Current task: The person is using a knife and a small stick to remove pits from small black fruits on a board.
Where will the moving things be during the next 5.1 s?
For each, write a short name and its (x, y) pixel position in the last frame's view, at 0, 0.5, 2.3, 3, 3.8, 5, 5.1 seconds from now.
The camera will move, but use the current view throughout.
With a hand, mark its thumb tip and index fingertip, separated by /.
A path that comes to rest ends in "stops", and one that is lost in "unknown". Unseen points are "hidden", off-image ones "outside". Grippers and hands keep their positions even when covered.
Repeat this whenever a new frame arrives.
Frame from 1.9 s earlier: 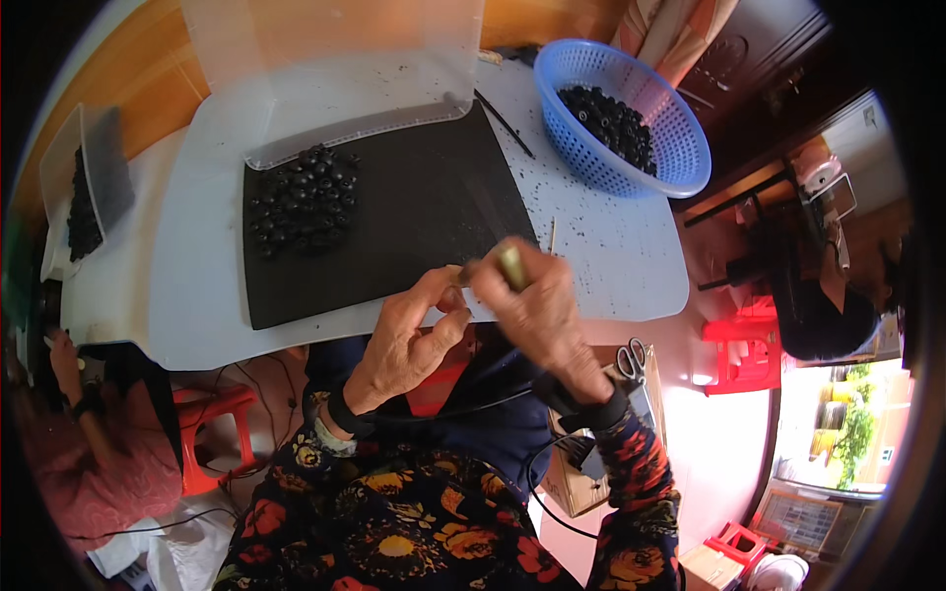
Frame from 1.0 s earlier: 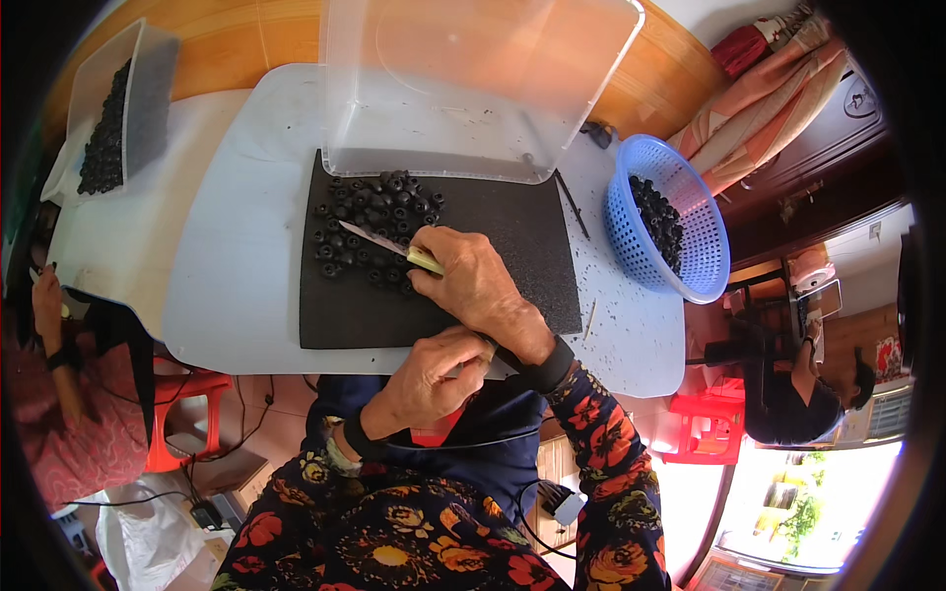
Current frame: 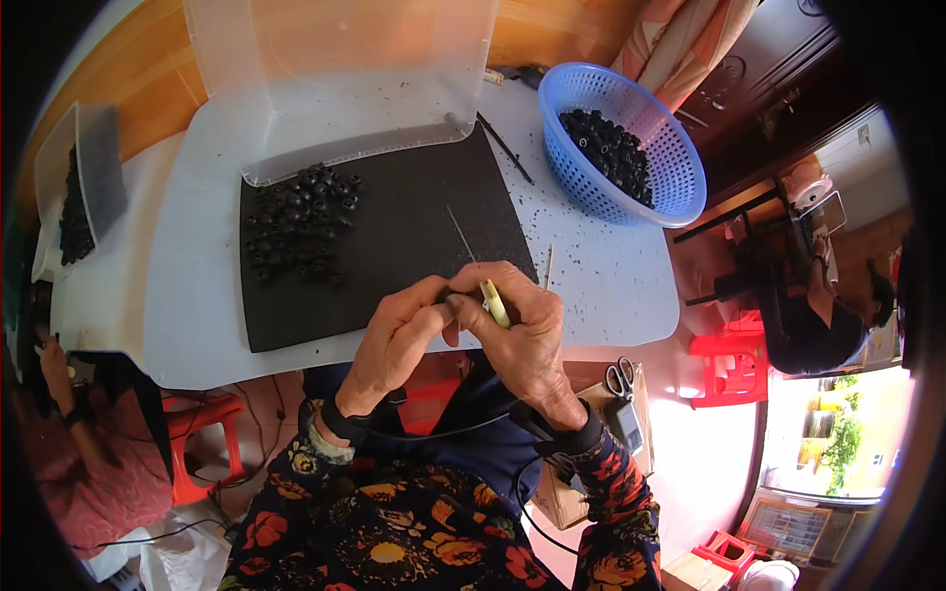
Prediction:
small knife with pale yellow handle: (477, 269) (481, 309) (520, 272) (478, 287) (339, 259) (453, 322) (450, 327)
small black fruit: (446, 297) (450, 296) (445, 340) (456, 313) hidden hidden hidden
left hand: (445, 304)/(456, 314) (450, 304)/(463, 302) (441, 355)/(461, 355) (472, 325)/(468, 304) (412, 382)/(415, 368) (421, 313)/(443, 318) (430, 310)/(447, 318)
right hand: (456, 301)/(457, 285) (476, 327)/(497, 326) (506, 281)/(515, 298) (458, 315)/(472, 300) (352, 284)/(357, 259) (455, 334)/(473, 327) (452, 339)/(472, 327)

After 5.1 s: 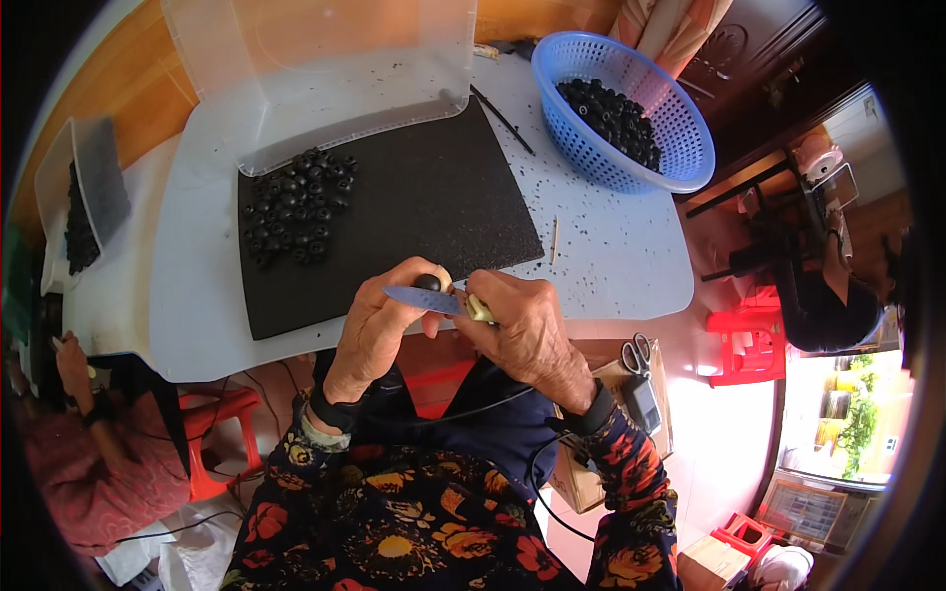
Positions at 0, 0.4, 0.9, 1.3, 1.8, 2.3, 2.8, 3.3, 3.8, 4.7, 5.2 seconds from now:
small knife with pale yellow handle: (451, 304) (450, 304) (510, 239) (537, 254) (461, 306) (460, 310) (507, 254) (495, 267) (480, 256) (339, 200) (454, 197)
small black fruit: (427, 284) (431, 287) (457, 331) (452, 307) (450, 291) (453, 292) (450, 321) (447, 304) (461, 284) hidden hidden
left hand: (426, 287)/(446, 294) (431, 289)/(450, 298) (448, 345)/(471, 347) (442, 317)/(464, 323) (445, 299)/(462, 303) (454, 296)/(467, 299) (447, 338)/(471, 322) (444, 316)/(462, 308) (465, 299)/(468, 286) (437, 312)/(445, 303) (416, 273)/(428, 267)
right hand: (453, 317)/(474, 304) (452, 319)/(474, 302) (502, 259)/(519, 265) (505, 271)/(511, 281) (463, 323)/(483, 306) (462, 323)/(483, 302) (507, 271)/(520, 275) (452, 296)/(483, 315) (461, 286)/(472, 268) (361, 214)/(352, 191) (420, 236)/(424, 225)

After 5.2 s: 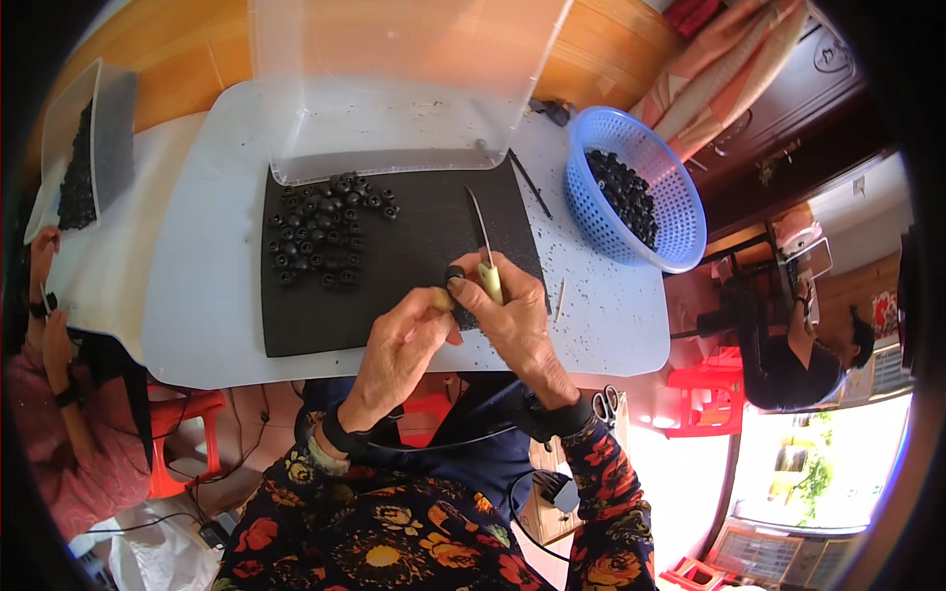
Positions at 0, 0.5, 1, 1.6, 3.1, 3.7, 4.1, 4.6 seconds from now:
small knife with pale yellow handle: (488, 253) (509, 326) (551, 348) (551, 329) (492, 353) (544, 326) (487, 357) (491, 332)
small black fruit: (455, 275) (473, 328) (482, 356) (486, 348) (480, 355) (486, 358) (483, 344) (484, 357)
left hand: (445, 318)/(452, 313) (473, 340)/(476, 333) (481, 368)/(489, 369) (482, 357)/(486, 351) (487, 379)/(490, 375) (484, 373)/(496, 371) (478, 357)/(488, 342) (482, 367)/(489, 346)
right hand: (452, 284)/(454, 273) (486, 339)/(480, 320) (520, 359)/(509, 352) (506, 347)/(499, 350) (497, 359)/(510, 351) (528, 331)/(534, 344) (481, 368)/(503, 362) (493, 350)/(508, 352)

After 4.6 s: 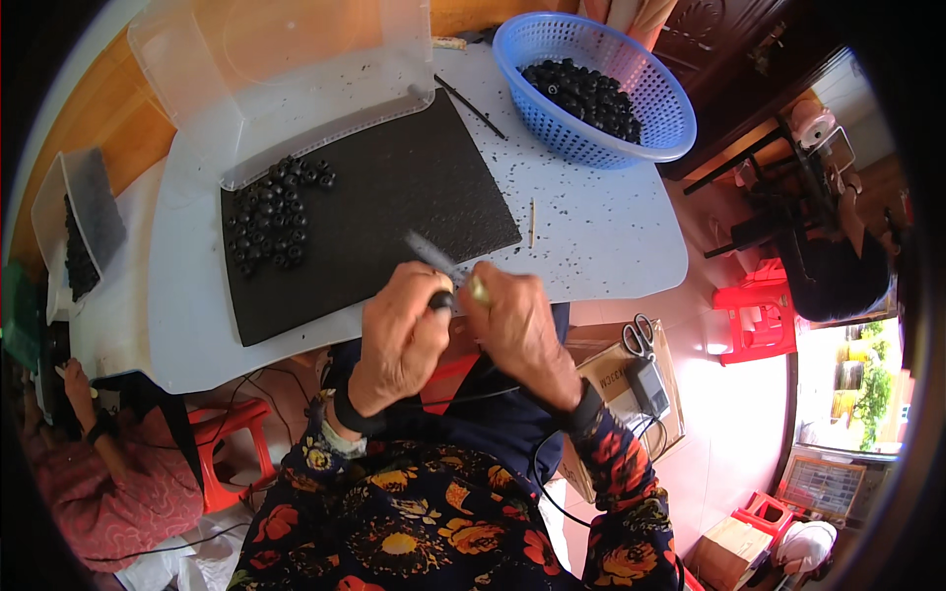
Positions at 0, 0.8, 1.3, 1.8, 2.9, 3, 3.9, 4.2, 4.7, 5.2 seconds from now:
small knife with pale yellow handle: (455, 273) (531, 169) (352, 169) (371, 180) (463, 268) (458, 282) (447, 303) (447, 301) (468, 264) (516, 261)
small black fruit: hidden hidden hidden (366, 203) (436, 269) (436, 271) (434, 286) (436, 286) (438, 315) (439, 298)
left hand: (440, 312)/(444, 287) (433, 284)/(426, 249) (388, 280)/(393, 261) (380, 274)/(387, 262) (429, 280)/(447, 284) (432, 281)/(448, 282) (433, 296)/(446, 295) (433, 294)/(449, 291) (443, 313)/(449, 296) (444, 309)/(453, 295)
right hand: (462, 292)/(480, 291) (498, 186)/(514, 175) (362, 190)/(351, 169) (374, 213)/(369, 197) (448, 288)/(443, 254) (449, 295)/(442, 252) (446, 321)/(473, 309) (446, 319)/(470, 307) (467, 296)/(484, 298) (479, 286)/(482, 299)

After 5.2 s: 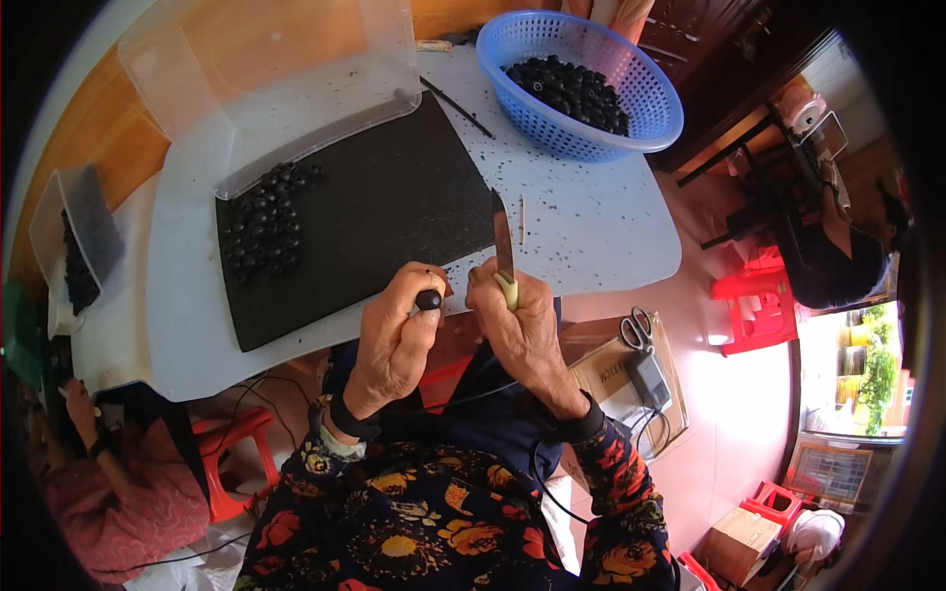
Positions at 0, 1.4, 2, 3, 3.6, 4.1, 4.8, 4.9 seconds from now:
small knife with pale yellow handle: (504, 260) (327, 179) (427, 206) (485, 241) (483, 272) (448, 287) (515, 241) (526, 243)
small black fruit: hidden hidden (409, 244) (430, 264) (428, 264) (435, 267) (431, 288) (434, 288)
left hand: (434, 311)/(442, 296) (394, 280)/(395, 263) (408, 257)/(417, 255) (429, 273)/(442, 255) (428, 271)/(443, 258) (427, 273)/(443, 266) (434, 300)/(452, 284) (430, 293)/(449, 275)
right hand: (468, 287)/(473, 299) (345, 193)/(340, 176) (417, 247)/(408, 232) (451, 270)/(442, 255) (467, 290)/(475, 294) (451, 307)/(474, 301) (496, 256)/(509, 271) (500, 257)/(504, 278)

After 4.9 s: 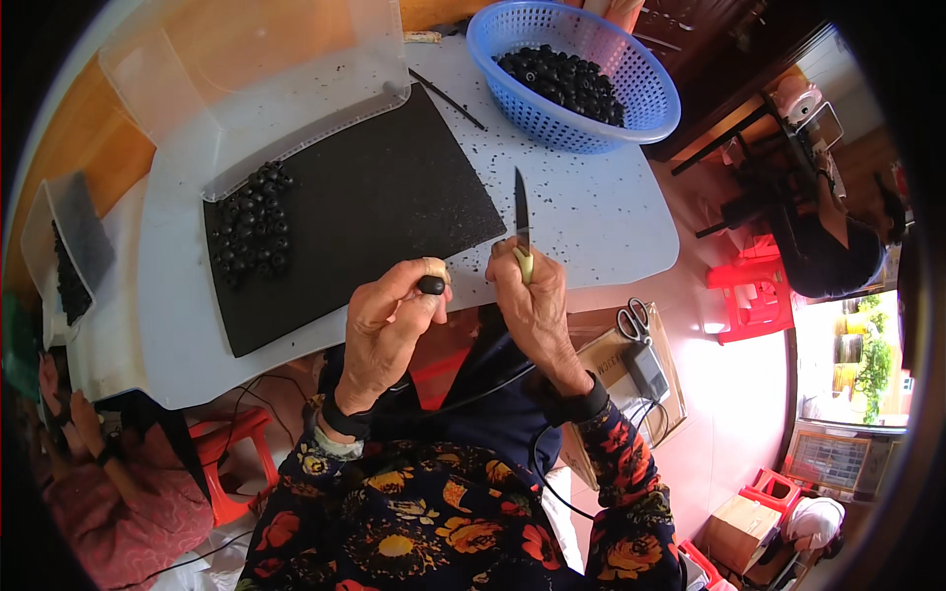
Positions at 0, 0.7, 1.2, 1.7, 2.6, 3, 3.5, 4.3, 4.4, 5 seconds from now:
small knife with pale yellow handle: (523, 236) (487, 267) (437, 299) (435, 299) (441, 292) (443, 297) (514, 280) (491, 193) (557, 106) (259, 289)
small black fruit: (430, 285) (431, 288) (419, 294) (420, 295) (425, 291) (429, 299) (439, 301) (439, 231) hidden hidden
left hand: (426, 291)/(444, 272) (434, 303)/(441, 272) (421, 302)/(425, 287) (423, 302)/(427, 282) (426, 297)/(431, 277) (432, 305)/(437, 284) (442, 308)/(452, 289) (410, 279)/(406, 245) (382, 283)/(383, 252) (388, 379)/(385, 361)
right hand: (497, 251)/(501, 272) (451, 295)/(453, 308) (437, 322)/(458, 319) (432, 323)/(456, 316) (438, 318)/(464, 316) (442, 318)/(467, 318) (477, 300)/(470, 309) (449, 222)/(443, 238) (509, 128)/(506, 141) (284, 284)/(256, 269)

